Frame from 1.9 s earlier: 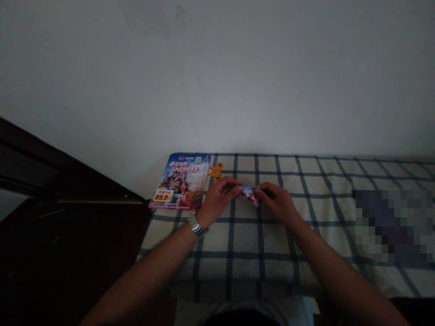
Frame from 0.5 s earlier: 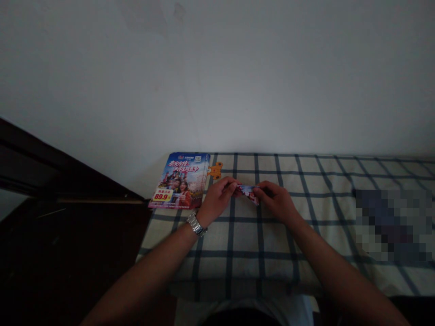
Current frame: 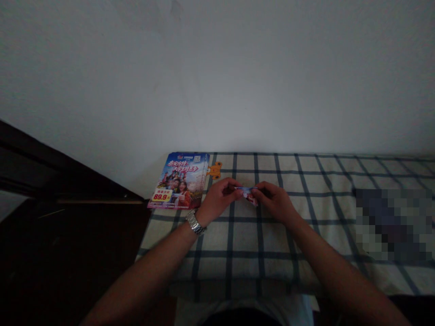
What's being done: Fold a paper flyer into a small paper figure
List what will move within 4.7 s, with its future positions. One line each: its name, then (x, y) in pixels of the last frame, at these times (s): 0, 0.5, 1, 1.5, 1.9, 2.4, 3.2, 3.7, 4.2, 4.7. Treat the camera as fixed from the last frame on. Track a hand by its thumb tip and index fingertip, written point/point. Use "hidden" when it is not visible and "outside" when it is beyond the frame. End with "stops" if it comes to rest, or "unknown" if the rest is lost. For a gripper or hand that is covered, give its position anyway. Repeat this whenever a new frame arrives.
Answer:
left hand: (244, 192)/(241, 189) (242, 190)/(242, 190) (240, 189)/(243, 188) (239, 188)/(243, 188) (246, 198)/(246, 195) (241, 190)/(239, 192) (245, 198)/(247, 196) (241, 190)/(240, 188) stops

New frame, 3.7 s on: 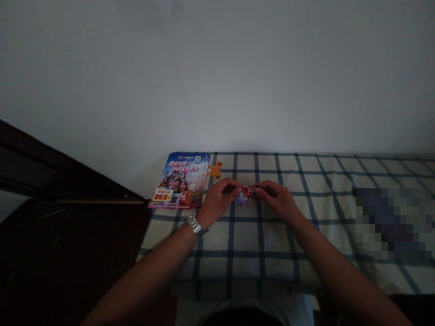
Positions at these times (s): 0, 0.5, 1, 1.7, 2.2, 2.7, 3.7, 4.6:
folded colorful paper flyer: (244, 195) (245, 196) (244, 195) (246, 197) (246, 199) (246, 202) (246, 204) (248, 206)
left hand: (241, 190)/(241, 188) (243, 190)/(243, 189) (241, 189)/(241, 189) (242, 191)/(242, 190) (243, 193)/(244, 191) (246, 195)/(245, 193) (246, 195)/(246, 196) (250, 199)/(247, 200)
right hand: (255, 191)/(253, 190) (256, 188)/(255, 192) (256, 190)/(253, 194) (257, 187)/(254, 192) (252, 193)/(253, 199) (251, 195)/(253, 201) (253, 192)/(253, 193) (253, 194)/(254, 199)

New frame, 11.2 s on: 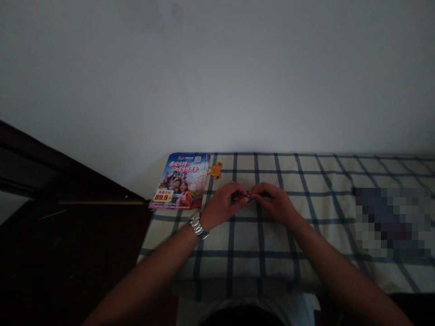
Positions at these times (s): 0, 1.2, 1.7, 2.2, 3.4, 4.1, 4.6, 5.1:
left hand: (248, 199)/(246, 198) (247, 195)/(243, 190) (249, 197)/(246, 192) (248, 196)/(244, 188) (243, 194)/(245, 184) (240, 191)/(248, 187) (244, 195)/(250, 191) (245, 191)/(245, 180)
right hand: (253, 196)/(252, 196) (253, 194)/(254, 185) (250, 200)/(248, 189) (248, 202)/(247, 191) (252, 196)/(248, 187) (255, 191)/(253, 186) (252, 195)/(254, 188) (250, 202)/(252, 191)

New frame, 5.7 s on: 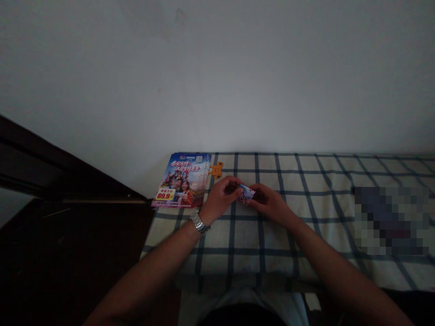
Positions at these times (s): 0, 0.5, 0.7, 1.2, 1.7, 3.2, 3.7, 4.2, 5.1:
folded colorful paper flyer: (246, 193) (247, 192) (247, 193) (246, 195) (247, 204) (249, 193) (248, 201) stops
left hand: (243, 190)/(241, 186) (244, 191)/(243, 186) (244, 190)/(244, 188) (244, 191)/(243, 191) (248, 195)/(247, 196) (246, 191)/(244, 188) (247, 196)/(246, 196) stops
right hand: (246, 203)/(248, 195) (247, 202)/(249, 200) (247, 204)/(249, 200) (247, 206)/(249, 203) (249, 198)/(247, 202) (254, 191)/(249, 194) (251, 196)/(249, 195) (255, 191)/(256, 193) (252, 193)/(255, 197)

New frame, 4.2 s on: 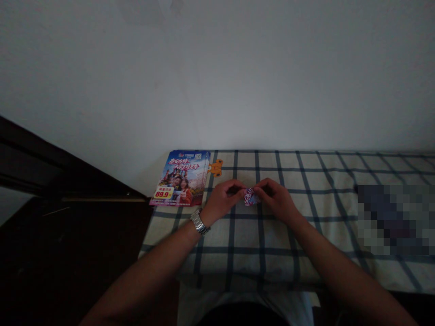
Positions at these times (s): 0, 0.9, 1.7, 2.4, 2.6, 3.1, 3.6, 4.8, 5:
right hand: (255, 189)/(256, 192) (252, 191)/(255, 195) (254, 189)/(255, 193) (256, 187)/(256, 192) (256, 187)/(256, 193) (253, 192)/(251, 191) (253, 191)/(255, 195) (253, 190)/(253, 198) (252, 194)/(252, 200)

